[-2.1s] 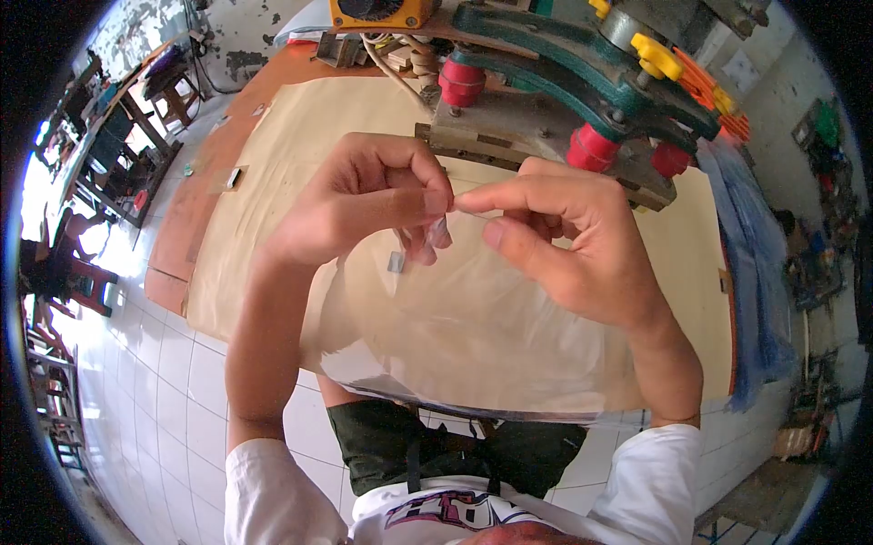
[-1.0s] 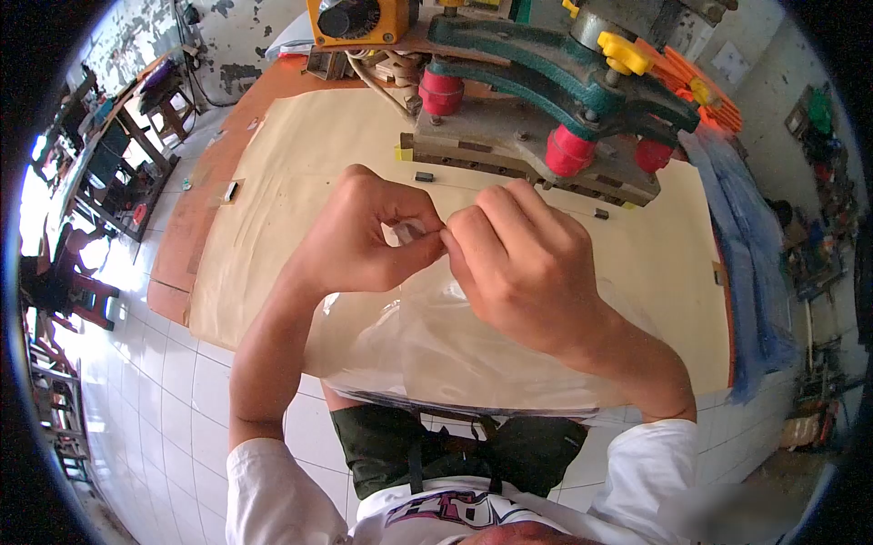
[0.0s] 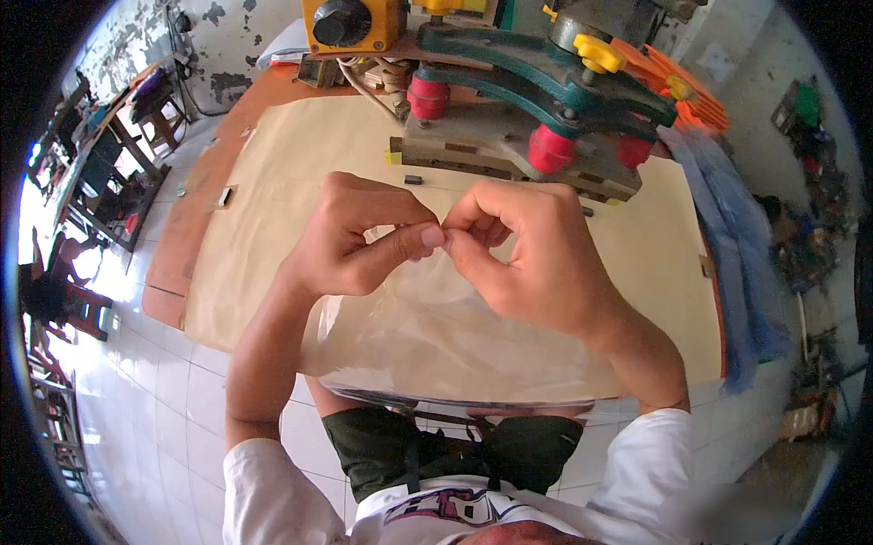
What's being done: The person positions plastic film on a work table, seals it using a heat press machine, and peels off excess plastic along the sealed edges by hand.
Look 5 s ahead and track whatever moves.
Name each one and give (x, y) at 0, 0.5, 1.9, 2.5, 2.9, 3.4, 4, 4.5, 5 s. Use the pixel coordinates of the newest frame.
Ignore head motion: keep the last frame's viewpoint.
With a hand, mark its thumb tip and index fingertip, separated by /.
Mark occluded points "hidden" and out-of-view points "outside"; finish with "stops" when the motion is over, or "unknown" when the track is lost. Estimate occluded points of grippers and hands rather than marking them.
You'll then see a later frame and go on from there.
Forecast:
clear plastic film: (454, 330) (487, 337) (523, 336) (549, 332) (546, 331) (538, 328) (527, 328) (529, 333) (526, 336)
left hand: (437, 236)/(425, 240) (439, 232)/(426, 253) (398, 197)/(390, 224) (356, 157)/(351, 192) (327, 143)/(329, 175) (329, 143)/(332, 172) (340, 149)/(342, 178) (348, 151)/(348, 182) (350, 155)/(348, 188)
right hand: (457, 241)/(469, 235) (492, 255)/(499, 256) (633, 290)/(639, 291) (672, 295)/(674, 298) (675, 298)/(680, 299) (666, 299)/(667, 292) (631, 294)/(634, 285) (634, 303)/(636, 295) (638, 308)/(619, 286)

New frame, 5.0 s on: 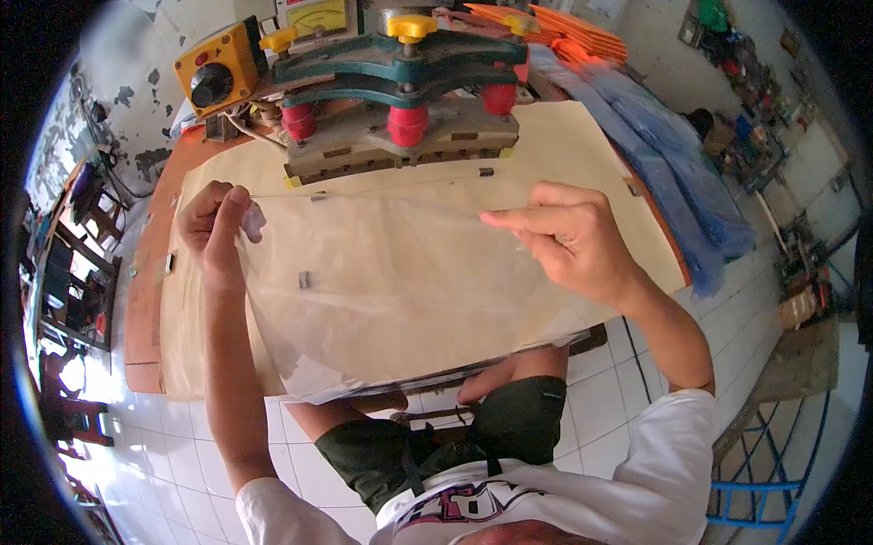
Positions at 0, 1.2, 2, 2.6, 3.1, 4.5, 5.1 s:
clear plastic film: (416, 290) (415, 281) (397, 291) (414, 289) (411, 284) (416, 295) (413, 296)
left hand: (236, 189)/(243, 216) (242, 187)/(247, 213) (229, 202)/(239, 217) (225, 201)/(236, 217) (220, 198)/(231, 217) (223, 203)/(232, 222) (229, 202)/(242, 223)
right hand: (527, 232)/(494, 217) (489, 203)/(494, 202) (501, 214)/(511, 213) (549, 219)/(553, 222) (558, 217)/(566, 218) (539, 223)/(543, 215) (499, 232)/(493, 220)

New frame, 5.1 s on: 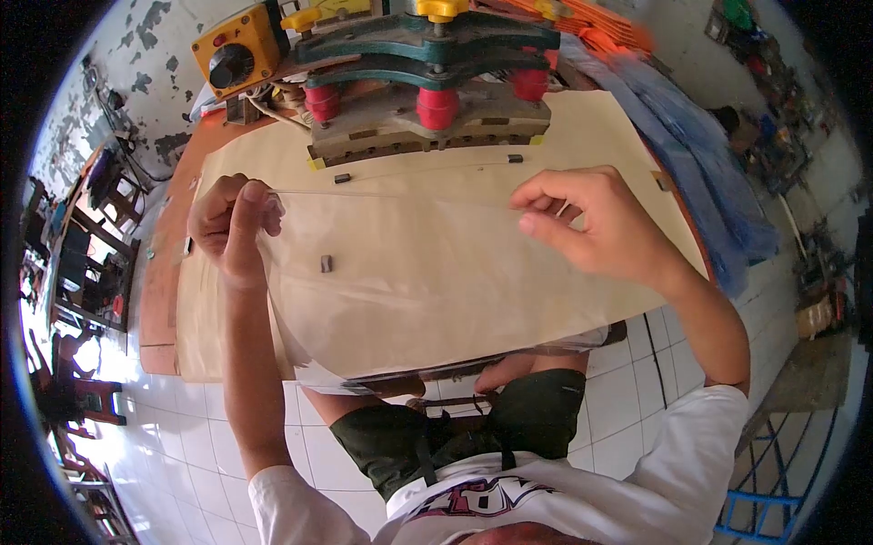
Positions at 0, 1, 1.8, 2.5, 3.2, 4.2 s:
clear plastic film: (439, 283) (417, 288) (420, 281) (424, 288) (420, 289) (421, 300)
left hand: (248, 183)/(262, 205) (279, 181)/(287, 207) (344, 203)/(351, 207) (351, 228)/(368, 224) (350, 220)/(364, 220) (362, 239)/(367, 233)
right hand: (530, 221)/(524, 208) (438, 201)/(445, 204) (503, 181)/(507, 175) (505, 182)/(510, 179) (509, 182)/(515, 178) (439, 227)/(448, 219)

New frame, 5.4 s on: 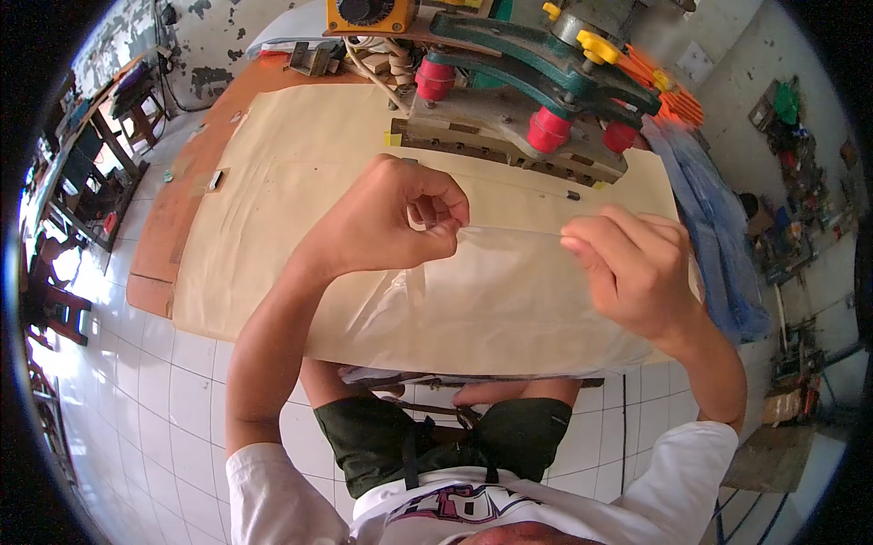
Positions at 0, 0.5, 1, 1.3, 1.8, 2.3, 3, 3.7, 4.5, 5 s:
clear plastic film: (494, 302) (500, 302) (503, 299) (504, 300) (513, 293) (496, 312) (488, 310) (504, 303) (524, 300) (529, 297)
left hand: (438, 228)/(450, 222) (437, 229)/(444, 223) (436, 223)/(440, 218) (442, 218)/(446, 216) (471, 211)/(460, 211) (478, 227)/(469, 227) (469, 225)/(456, 230) (450, 200)/(436, 213) (422, 174)/(412, 186) (402, 158)/(397, 169)
right hand: (574, 243)/(586, 244) (598, 242)/(609, 240) (610, 238)/(619, 234) (615, 235)/(624, 231) (608, 226)/(616, 223) (521, 233)/(525, 222) (532, 236)/(537, 233) (596, 252)/(601, 250) (647, 268)/(650, 268) (663, 272)/(667, 272)

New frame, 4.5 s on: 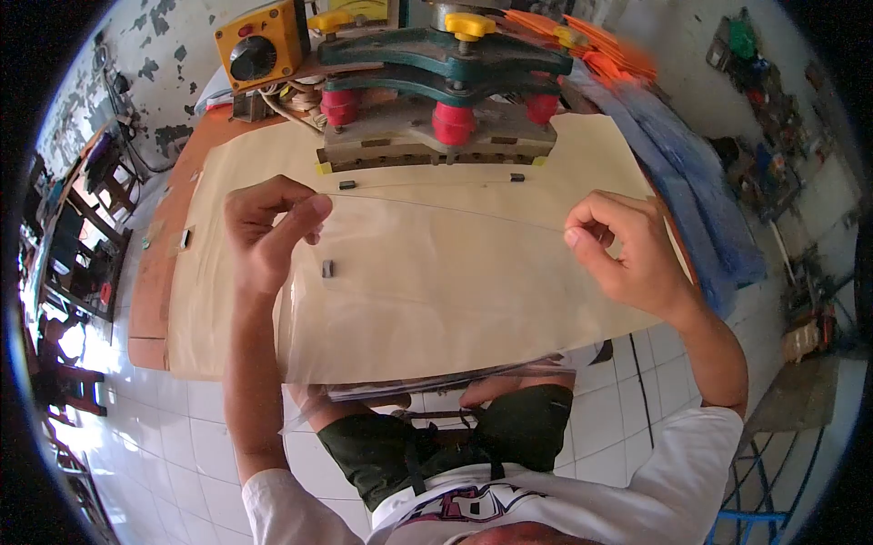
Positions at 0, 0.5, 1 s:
left hand: (321, 201)/(318, 214) (303, 192)/(303, 202) (293, 187)/(294, 195)
right hand: (577, 235)/(582, 234) (603, 234)/(609, 234) (616, 219)/(622, 218)

